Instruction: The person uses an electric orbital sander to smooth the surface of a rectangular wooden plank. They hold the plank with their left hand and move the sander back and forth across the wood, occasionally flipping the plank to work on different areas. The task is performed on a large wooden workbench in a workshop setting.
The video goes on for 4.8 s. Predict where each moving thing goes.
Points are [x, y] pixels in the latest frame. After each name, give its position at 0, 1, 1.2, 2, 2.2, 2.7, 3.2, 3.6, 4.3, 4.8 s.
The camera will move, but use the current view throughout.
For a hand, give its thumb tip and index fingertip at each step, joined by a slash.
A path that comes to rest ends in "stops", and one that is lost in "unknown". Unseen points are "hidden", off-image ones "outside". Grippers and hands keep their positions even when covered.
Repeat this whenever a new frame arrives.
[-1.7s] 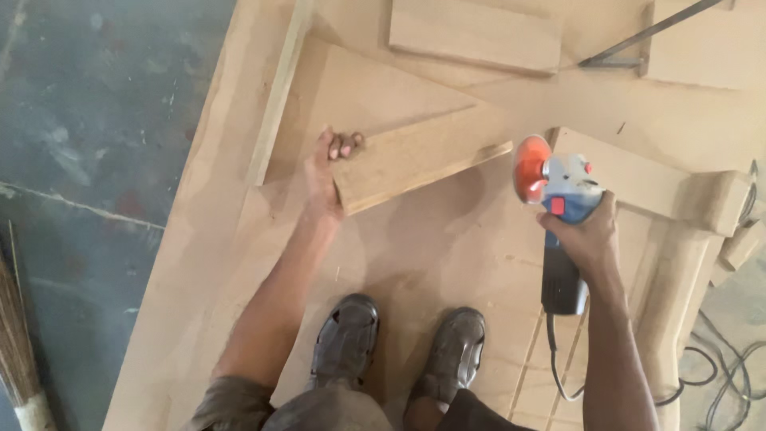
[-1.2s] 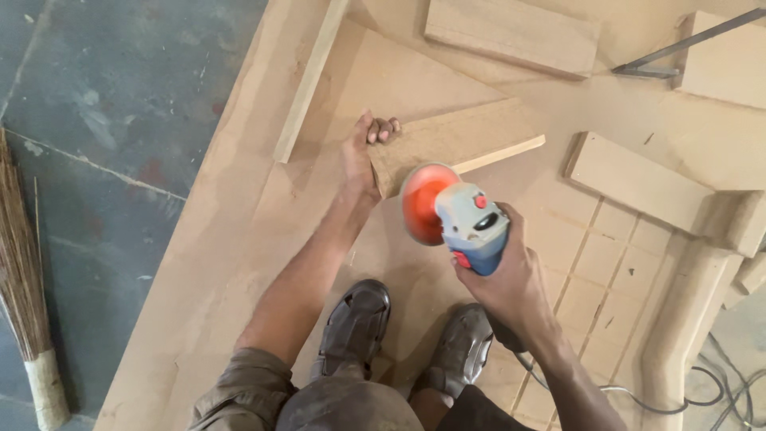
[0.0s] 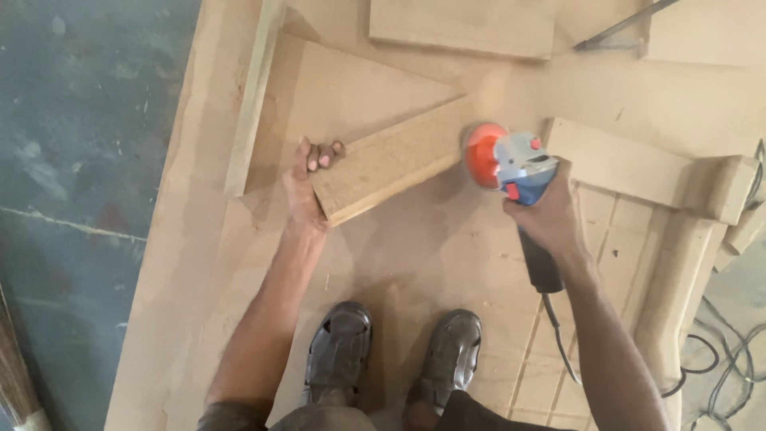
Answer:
rectangular wooden plank: [399, 158] [398, 153] [400, 155] [404, 161] [404, 159] [383, 162] [317, 185] [336, 166] [345, 161] [341, 168]
blue and grey electric sander with orange disc: [528, 189] [413, 261] [410, 265] [525, 205] [545, 187] [515, 236] [426, 256] [407, 266] [350, 274] [379, 249]
left hand: [300, 141]/[309, 168] [303, 137]/[310, 163] [307, 140]/[314, 165] [303, 142]/[313, 172] [302, 139]/[312, 169] [281, 151]/[287, 175] [198, 193]/[215, 215] [232, 172]/[240, 192] [243, 161]/[258, 186] [237, 167]/[251, 193]
right hand: [505, 197]/[546, 160] [395, 282]/[433, 217] [393, 286]/[432, 221] [500, 213]/[544, 173] [522, 190]/[566, 156] [486, 247]/[534, 198] [410, 281]/[449, 215] [386, 292]/[425, 219] [340, 302]/[362, 223] [365, 273]/[392, 203]

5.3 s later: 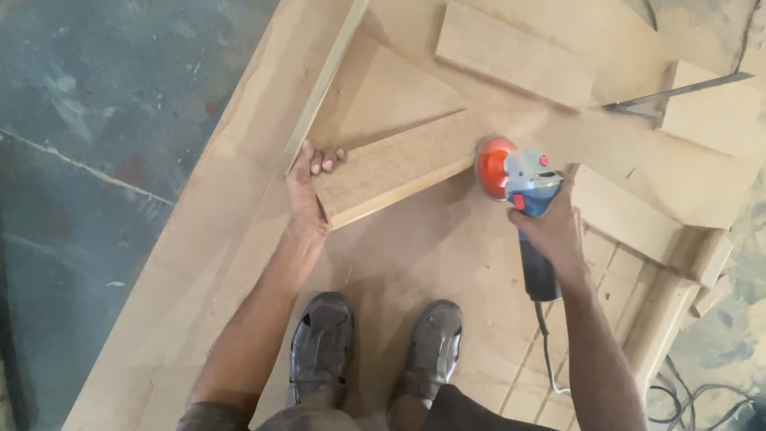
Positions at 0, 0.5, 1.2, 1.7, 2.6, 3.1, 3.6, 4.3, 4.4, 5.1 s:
rectangular wooden plank: [402, 165] [401, 157] [404, 148] [405, 151] [405, 162] [408, 147] stops
blue and grey electric sander with orange disc: [534, 204] [538, 217] [415, 247] [438, 232] [553, 182] [469, 243] [422, 248] [495, 221] [490, 228] [420, 261]
left hand: [304, 139]/[311, 170] [304, 129]/[309, 157] [307, 125]/[317, 154] [309, 130]/[318, 156] [305, 138]/[310, 169] [310, 128]/[319, 156] [313, 129]/[323, 158] stops
right hand: [512, 212]/[554, 174] [512, 225]/[560, 184] [398, 271]/[431, 202] [420, 252]/[458, 196] [528, 183]/[568, 159] [445, 259]/[484, 204] [402, 269]/[437, 205] [469, 231]/[511, 191] [462, 239]/[508, 194] [403, 279]/[437, 214]

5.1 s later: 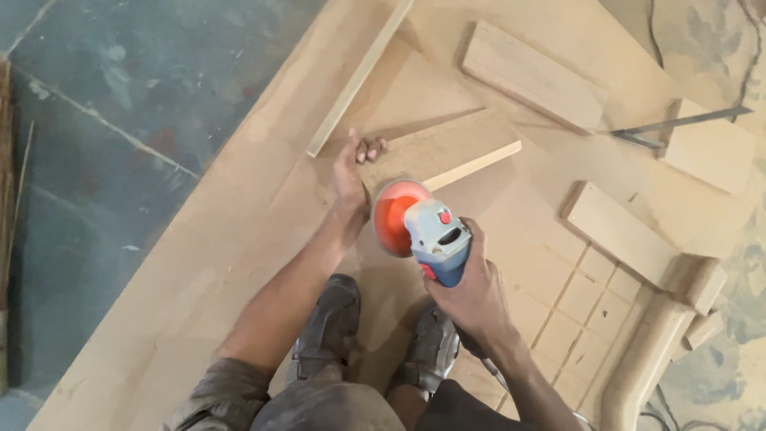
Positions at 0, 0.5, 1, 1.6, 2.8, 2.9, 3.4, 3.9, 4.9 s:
rectangular wooden plank: [438, 153] [436, 164] [410, 171] [435, 223] [420, 198] [419, 197] [421, 198] [436, 174] [426, 171]
blue and grey electric sander with orange disc: [443, 256] [519, 221] [560, 237] [571, 274] [571, 275] [571, 274] [572, 274] [568, 273] [543, 260]
left hand: [351, 131]/[358, 156] [347, 133]/[352, 164] [337, 152]/[347, 152] [414, 257]/[407, 237] [397, 242]/[387, 228] [397, 241]/[387, 228] [392, 250]/[377, 223] [416, 227]/[398, 204] [364, 149]/[364, 137]
right hand: [425, 272]/[463, 213] [498, 227]/[538, 198] [537, 239]/[576, 221] [547, 270]/[591, 253] [549, 273]/[587, 260] [549, 273]/[586, 260] [548, 274]/[584, 262] [546, 272]/[583, 260] [519, 263]/[554, 241]

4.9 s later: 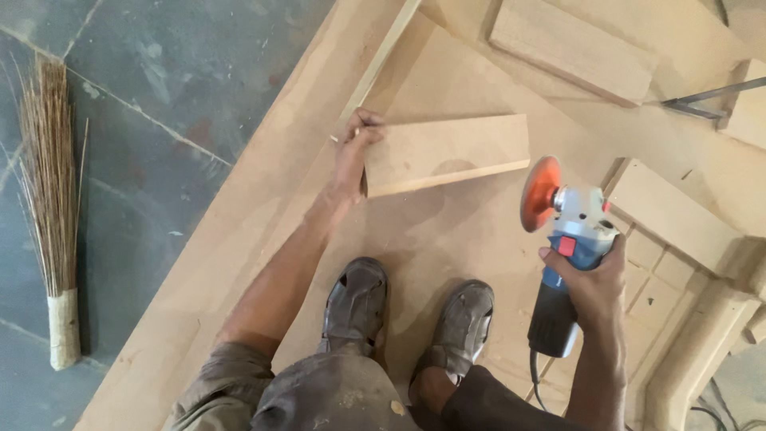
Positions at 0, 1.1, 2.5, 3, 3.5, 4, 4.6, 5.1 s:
rectangular wooden plank: [445, 154] [457, 153] [441, 154] [481, 137] [463, 176] [461, 189] [466, 202] [477, 171]
blue and grey electric sander with orange disc: [573, 245] [463, 247] [609, 236] [606, 262] [635, 317] [640, 333] [574, 274] [483, 273]
left hand: [380, 135]/[380, 123] [362, 103]/[361, 137] [335, 130]/[339, 167] [463, 185]/[461, 191] [504, 238]/[503, 243] [384, 201]/[419, 138] [434, 201]/[410, 206] [438, 174]/[407, 189]
right hand: [545, 249]/[586, 225] [445, 268]/[485, 202] [585, 239]/[634, 216] [578, 262]/[623, 243] [605, 316]/[654, 309] [612, 330]/[657, 323] [543, 278]/[599, 242] [463, 293]/[505, 232]

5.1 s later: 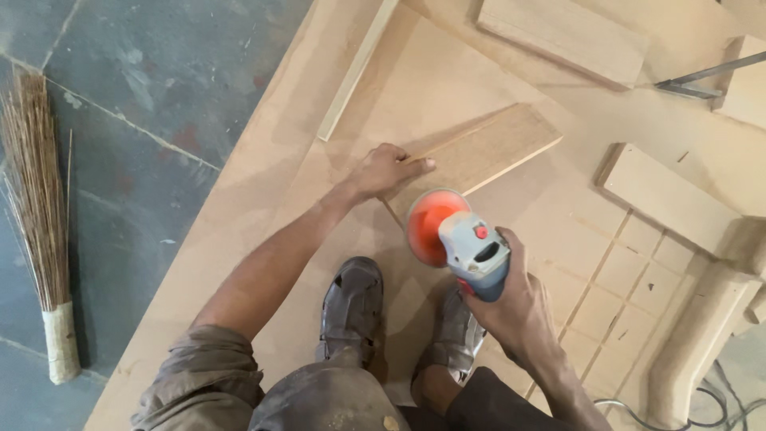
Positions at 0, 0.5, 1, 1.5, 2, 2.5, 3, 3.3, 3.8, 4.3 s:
rectangular wooden plank: [473, 162] [464, 165] [462, 166] [466, 140] [466, 147] [458, 156] [454, 153] [448, 138] [423, 119] [427, 117]
blue and grey electric sander with orange disc: [481, 267] [509, 236] [597, 184] [530, 242] [472, 249] [546, 193] [616, 177] [580, 222] [542, 234] [538, 229]
left hand: [432, 166]/[402, 182] [425, 169]/[404, 182] [425, 169]/[402, 180] [428, 146]/[407, 157] [425, 156]/[397, 168] [419, 161]/[401, 174] [418, 164]/[400, 169] [400, 159]/[393, 151] [361, 134]/[362, 118] [340, 87]/[360, 125]
right hand: [461, 287]/[502, 224] [494, 257]/[536, 203] [576, 193]/[622, 160] [508, 260]/[553, 209] [459, 269]/[495, 210] [527, 209]/[573, 161] [593, 183]/[645, 153] [554, 228]/[598, 194] [516, 245]/[563, 207] [511, 243]/[551, 201]

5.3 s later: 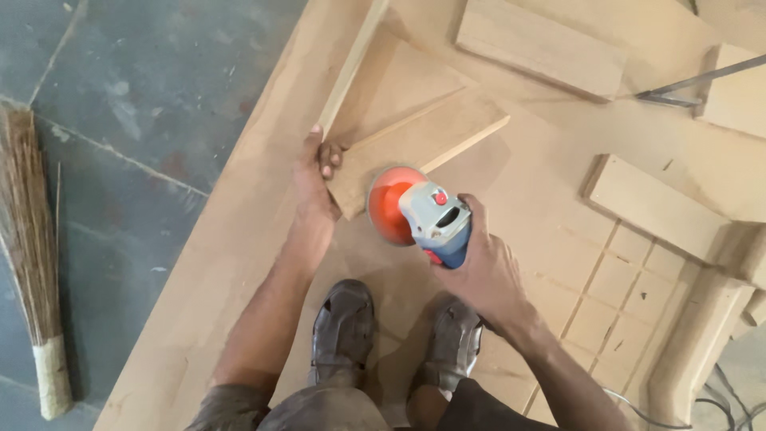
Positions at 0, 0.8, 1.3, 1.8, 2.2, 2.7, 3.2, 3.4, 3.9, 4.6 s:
rectangular wooden plank: [415, 148] [418, 165] [420, 147] [417, 150] [419, 160] [420, 164] [429, 157] [428, 155] [425, 159] [427, 165]
blue and grey electric sander with orange disc: [442, 233] [567, 177] [464, 239] [432, 241] [497, 207] [565, 170] [490, 240] [446, 255] [459, 244] [561, 188]
left hand: [316, 126]/[320, 162] [329, 141]/[322, 172] [327, 131]/[332, 151] [328, 139]/[324, 164] [329, 144]/[323, 172] [332, 148]/[324, 174] [341, 142]/[334, 165] [342, 139]/[338, 158] [342, 142]/[340, 159] [343, 147]/[334, 170]
right hand: [432, 258]/[462, 195] [544, 183]/[583, 153] [447, 262]/[483, 196] [421, 266]/[451, 200] [478, 227]/[518, 172] [544, 180]/[583, 154] [469, 264]/[510, 206] [432, 277]/[469, 213] [441, 267]/[483, 208] [540, 200]/[589, 156]

